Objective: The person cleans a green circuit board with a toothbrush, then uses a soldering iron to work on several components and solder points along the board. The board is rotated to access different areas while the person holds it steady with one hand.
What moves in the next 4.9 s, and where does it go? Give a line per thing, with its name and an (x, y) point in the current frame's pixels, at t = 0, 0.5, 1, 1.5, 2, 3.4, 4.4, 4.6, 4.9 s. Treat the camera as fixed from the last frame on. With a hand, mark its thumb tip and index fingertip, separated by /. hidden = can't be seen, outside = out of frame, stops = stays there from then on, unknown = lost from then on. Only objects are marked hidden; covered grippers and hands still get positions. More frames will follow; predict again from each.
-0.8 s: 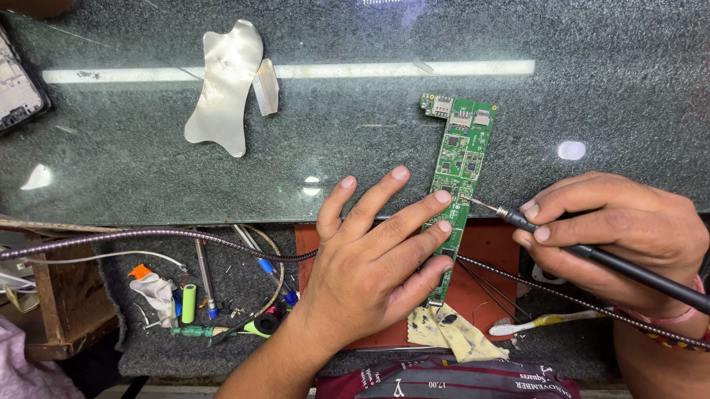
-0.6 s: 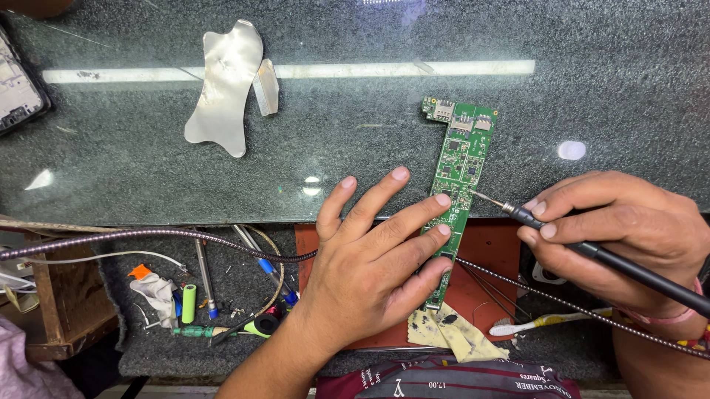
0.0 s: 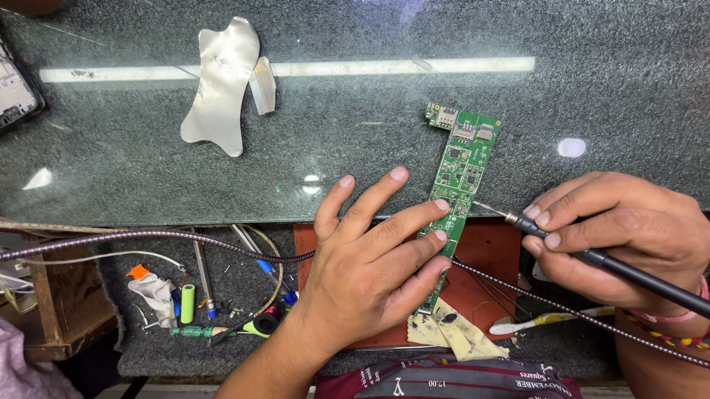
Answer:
right hand: (531, 245)/(555, 240) (527, 248)/(551, 242) (528, 252)/(548, 246) (531, 254)/(549, 248) (530, 253)/(550, 248) (526, 257)/(545, 252) (533, 258)/(554, 254) (528, 255)/(551, 251) (529, 252)/(550, 249)

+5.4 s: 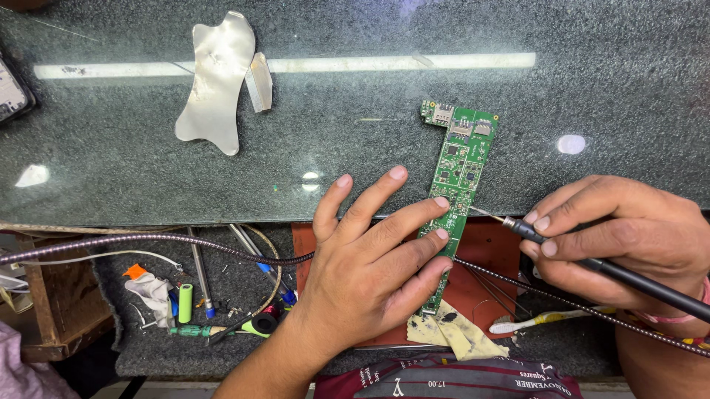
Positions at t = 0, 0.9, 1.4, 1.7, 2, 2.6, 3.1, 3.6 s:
right hand: (531, 252)/(551, 248) (531, 249)/(551, 242) (535, 243)/(557, 238) (539, 241)/(560, 234) (538, 240)/(561, 233) (533, 239)/(556, 234) stops

